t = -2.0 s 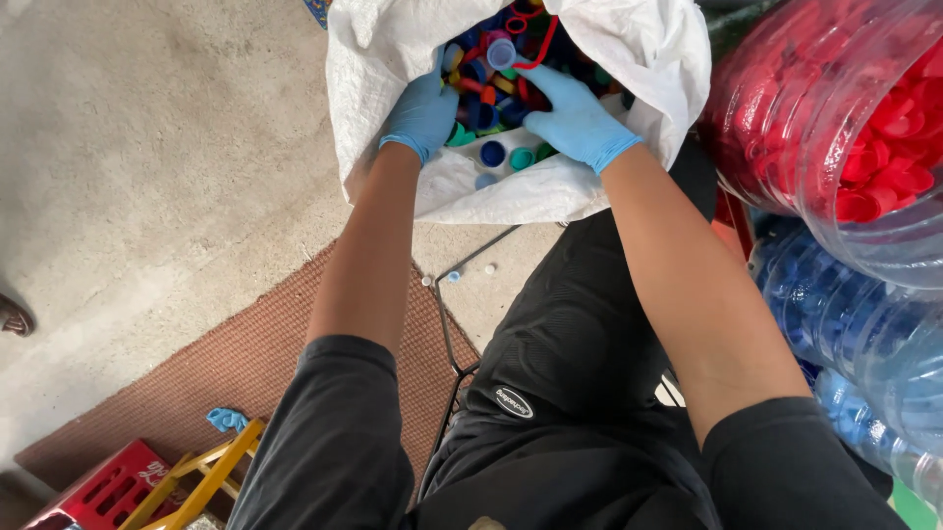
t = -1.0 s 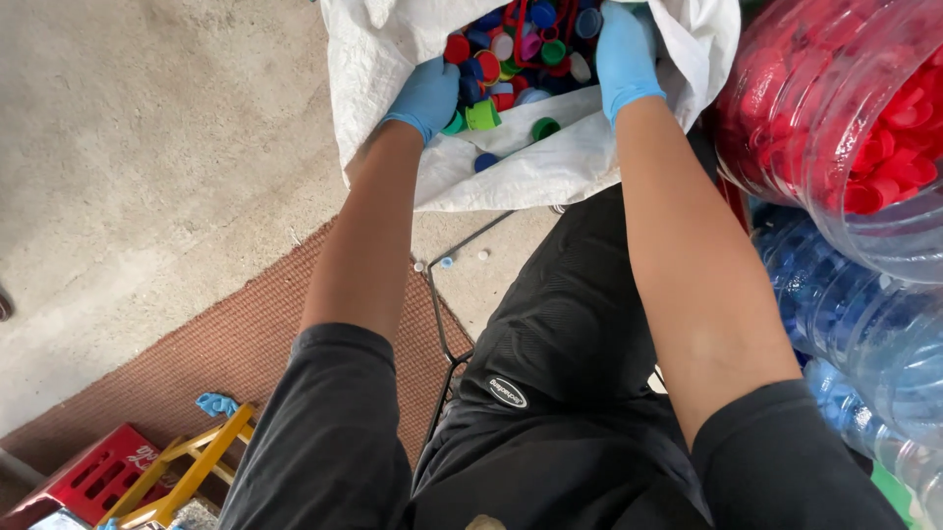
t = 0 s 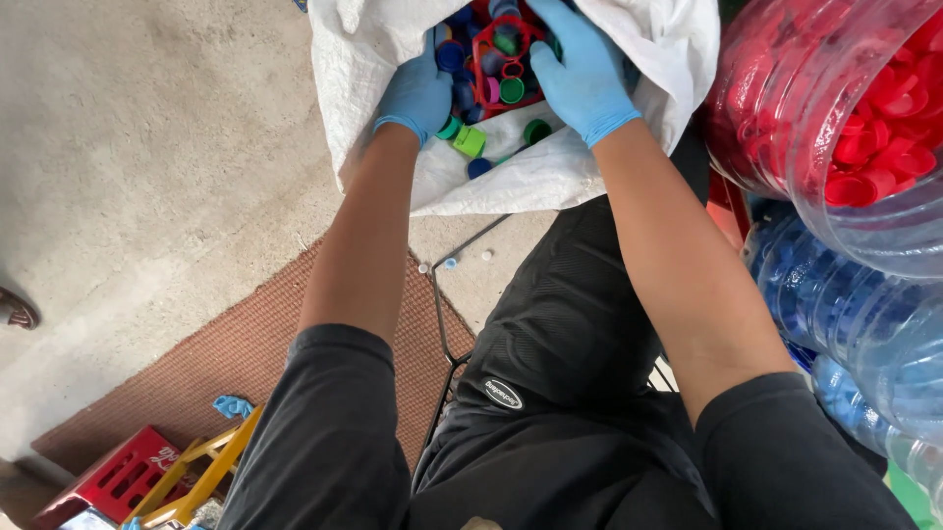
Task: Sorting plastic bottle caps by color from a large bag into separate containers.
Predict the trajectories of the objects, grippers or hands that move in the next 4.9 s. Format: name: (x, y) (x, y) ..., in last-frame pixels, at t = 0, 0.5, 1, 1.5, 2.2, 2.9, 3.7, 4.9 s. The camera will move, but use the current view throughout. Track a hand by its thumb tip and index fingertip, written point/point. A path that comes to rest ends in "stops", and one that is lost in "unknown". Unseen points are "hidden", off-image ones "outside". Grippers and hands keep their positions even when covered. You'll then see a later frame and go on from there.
pink bottle cap: (491, 90) (491, 90) (547, 58) (585, 99) (709, 226) (858, 379) (839, 433) hidden
lime green cap: (469, 141) (469, 141) (469, 141) (469, 141) (476, 126) (483, 112) (519, 134) hidden
teal bottle cap: (448, 128) (448, 128) (448, 128) (448, 98) (473, 158) (488, 195) stops
left hand: (437, 72)/(450, 29) (438, 72)/(454, 31) (445, 44)/(465, 73) (471, 109)/(453, 80) (497, 103)/(500, 101) (494, 126)/(497, 83) (529, 132)/(516, 92) outside
right hand: (540, 48)/outside (491, 104)/(475, 58) (544, 72)/(548, 42) (555, 79)/(551, 77) (488, 142)/(496, 96) (781, 294)/(776, 259) (783, 350)/(789, 333) (735, 320)/(726, 315)

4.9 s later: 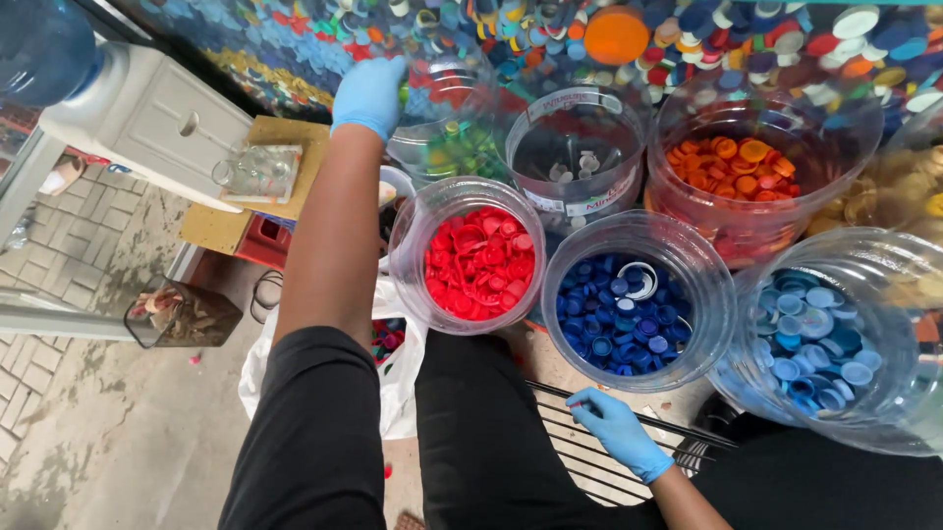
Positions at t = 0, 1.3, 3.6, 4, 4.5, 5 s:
dark blue bottle cap: hidden hidden hidden (340, 371) (465, 382) (650, 359)
left hand: (381, 94)/(397, 79) (366, 381)/(368, 360) (357, 359)/(350, 354) (337, 366)/(337, 359) (464, 380)/(463, 357) (556, 359)/(574, 335)
right hand: (572, 408)/(568, 408) (594, 422)/(583, 409) (477, 457)/(468, 442) (498, 417)/(480, 409) (462, 401)/(446, 366) (633, 366)/(654, 332)

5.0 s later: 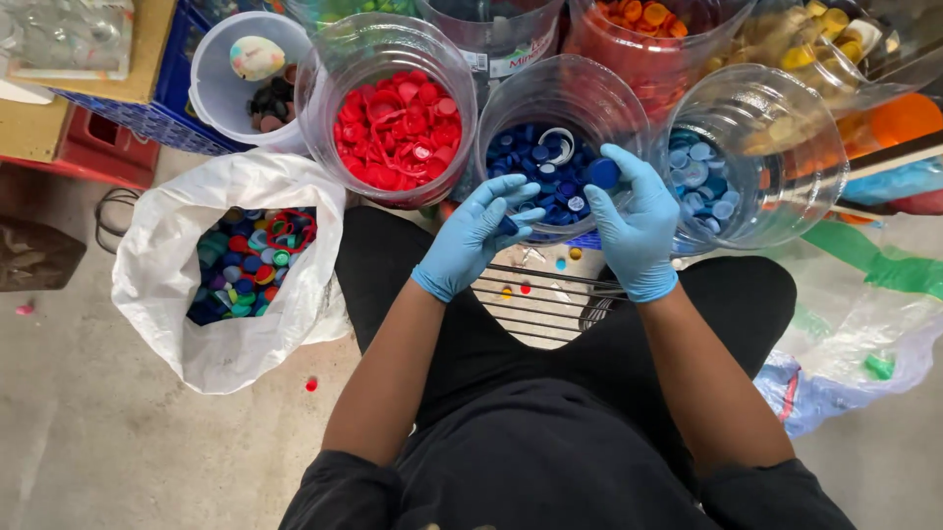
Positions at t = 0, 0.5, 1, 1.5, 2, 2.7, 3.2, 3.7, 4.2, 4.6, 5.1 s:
dark blue bottle cap: (507, 225) (519, 223) (597, 151) hidden hidden hidden hidden hidden hidden hidden hidden
white bottle cap: hidden hidden hidden hidden hidden hidden hidden (228, 253) (345, 239) (429, 224) (544, 203)
handful of mixed bottle caps: hidden hidden hidden hidden hidden hidden hidden (226, 278) (333, 262) (488, 240) (517, 237)
left hand: (507, 198)/(520, 177) (517, 199)/(524, 172) (467, 216)/(481, 196) (396, 251)/(413, 236) (324, 232)/(331, 215) (306, 250)/(281, 225) (278, 248)/(266, 235) (225, 250)/(214, 239) (341, 236)/(333, 206) (519, 219)/(506, 188) (536, 198)/(532, 179)
right hand: (585, 184)/(606, 144) (545, 213)/(563, 171) (591, 156)/(600, 144) (609, 178)/(607, 151) (557, 211)/(553, 193) (515, 305)/(501, 292) (513, 303)/(499, 297) (514, 299)/(500, 294) (489, 294)/(472, 276) (512, 229)/(511, 197) (532, 219)/(540, 188)

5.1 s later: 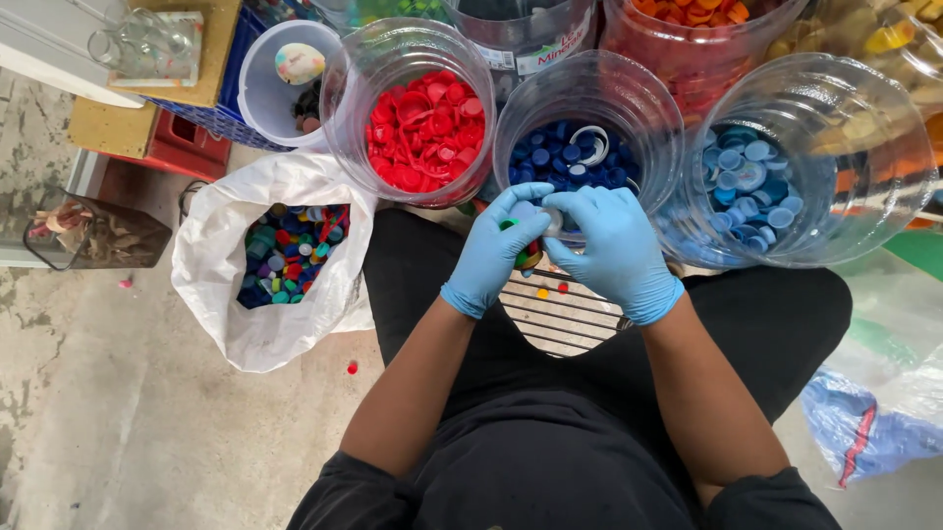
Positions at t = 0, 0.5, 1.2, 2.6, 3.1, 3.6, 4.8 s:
white bottle cap: (553, 219) (557, 101) hidden hidden hidden hidden hidden
handful of mixed bottle caps: (525, 252) (504, 226) (485, 235) (499, 274) (530, 255) (565, 255) (525, 243)
green bottle cap: hidden hidden hidden hidden hidden (571, 226) (542, 190)
green bottle cap: hidden (490, 232) (477, 242) (496, 275) (526, 257) (562, 265) (522, 244)
red bottle cap: hidden (503, 212) (486, 221) hidden hidden hidden hidden
left hand: (545, 213)/(544, 192) (503, 181)/(519, 172) (482, 180)/(499, 183) (514, 228)/(519, 211) (534, 201)/(558, 211) (567, 207)/(586, 201) (535, 195)/(538, 188)
right hand: (538, 236)/(545, 205) (542, 100)/(559, 83) (488, 168)/(480, 131) (522, 242)/(512, 208) (715, 177)/(721, 132) (579, 237)/(578, 185) (573, 211)/(565, 170)

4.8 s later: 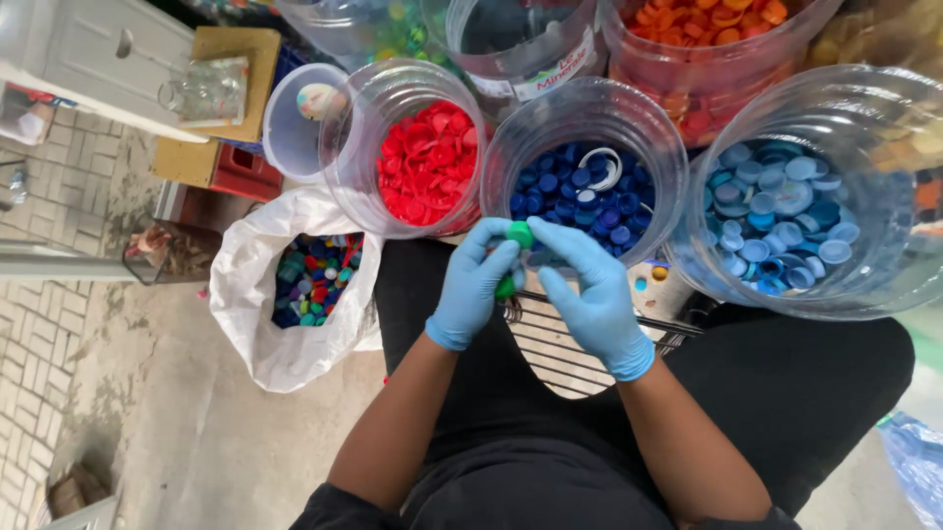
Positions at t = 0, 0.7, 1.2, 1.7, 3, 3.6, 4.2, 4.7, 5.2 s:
handful of mixed bottle caps: (507, 286) (333, 1) (414, 153) (518, 342) (512, 337) (488, 328) (470, 337) (437, 346) (449, 345)
green bottle cap: (519, 234) outside hidden hidden hidden hidden hidden hidden hidden
green bottle cap: (504, 287) outside (410, 142) (518, 340) (504, 323) (599, 182) (472, 72) hidden hidden
orange bottle cap: hidden (333, 2) (414, 158) hidden (510, 323) (489, 324) (469, 325) (440, 328) (457, 309)
red bottle cap: hidden hidden hidden hidden hidden hidden (477, 352) (438, 357) (448, 355)
left hand: (517, 237)/(521, 228) outside (401, 82)/(426, 91) (540, 287)/(566, 283) (504, 274)/(542, 289) (492, 307)/(508, 288) (470, 312)/(486, 292) (442, 343)/(457, 302) (441, 299)/(471, 274)
right hand: (545, 260)/(535, 217) (498, 374)/(481, 359) (504, 356)/(489, 335) (514, 334)/(490, 320) (503, 324)/(501, 313) (591, 179)/(593, 168) (471, 69)/(475, 81) (336, 5)/(315, 6) (416, 332)/(395, 305)

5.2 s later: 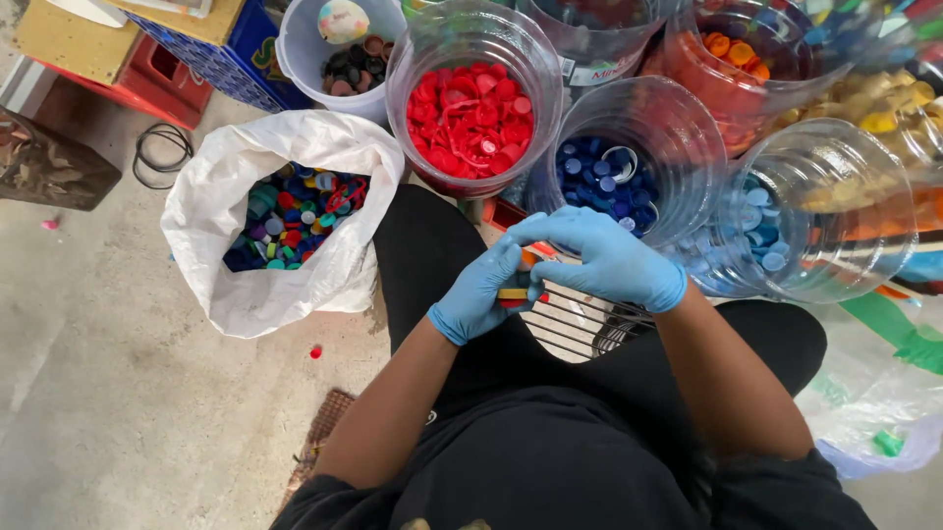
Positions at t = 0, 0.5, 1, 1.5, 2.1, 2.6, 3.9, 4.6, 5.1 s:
handful of mixed bottle caps: (514, 293) (527, 300) (533, 298) (525, 296) (529, 301) (534, 306) (520, 309) (519, 266) (513, 276)
orange bottle cap: (529, 259) (551, 258) (561, 255) (601, 234) (682, 223) (758, 142) hidden hidden hidden
translucent bottle cap: hidden hidden (542, 252) (545, 256) (550, 263) (556, 270) (640, 47) hidden hidden
red bottle cap: (513, 303) (523, 308) (524, 307) (525, 305) (527, 310) (531, 316) (520, 314) (522, 265) (536, 181)
left hand: (523, 245)/(543, 228) (552, 263)/(551, 228) (559, 260)/(548, 242) (545, 254)/(548, 242) (553, 258)/(558, 251) (559, 269)/(560, 264) (532, 258)/(553, 264) (519, 262)/(535, 227) (520, 259)/(527, 234)
right hand: (523, 268)/(505, 238) (547, 274)/(536, 249) (557, 267)/(553, 239) (591, 241)/(600, 213) (695, 224)/(689, 208) (771, 144)/(771, 125) (636, 45)/(643, 30) (529, 280)/(526, 247) (541, 194)/(537, 179)

